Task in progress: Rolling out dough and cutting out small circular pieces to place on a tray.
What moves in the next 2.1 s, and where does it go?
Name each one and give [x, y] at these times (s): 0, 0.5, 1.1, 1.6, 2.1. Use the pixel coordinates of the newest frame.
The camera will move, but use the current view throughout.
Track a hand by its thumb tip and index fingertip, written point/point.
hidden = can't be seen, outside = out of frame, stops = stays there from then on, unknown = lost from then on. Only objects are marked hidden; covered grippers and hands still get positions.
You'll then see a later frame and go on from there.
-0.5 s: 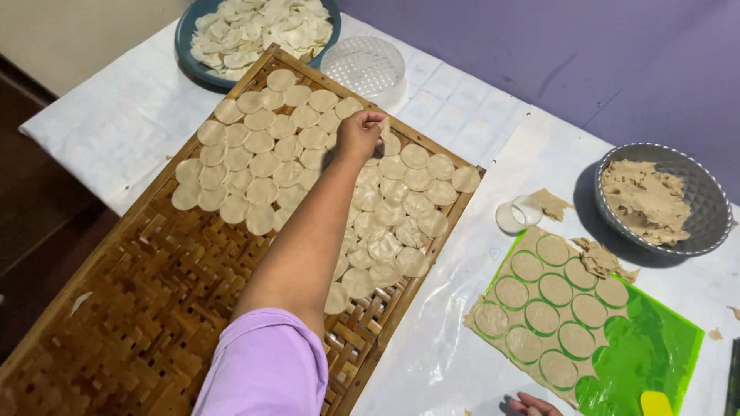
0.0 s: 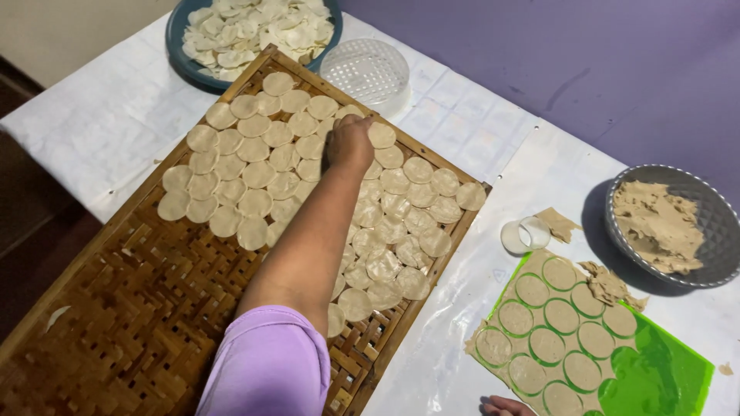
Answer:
woven bamboo tray: [240, 263] [240, 263] [253, 263] [271, 239] [279, 246]
round dough piece: [382, 135] [313, 118] stops
left hand: [364, 134]/[372, 121] [258, 103]/[226, 104] [197, 105]/[176, 125] [232, 81]/[209, 103] [266, 112]/[233, 100]
right hand: [491, 404]/[482, 395] [423, 382]/[416, 364] [405, 384]/[406, 339] [436, 337]/[444, 304] [444, 343]/[453, 304]

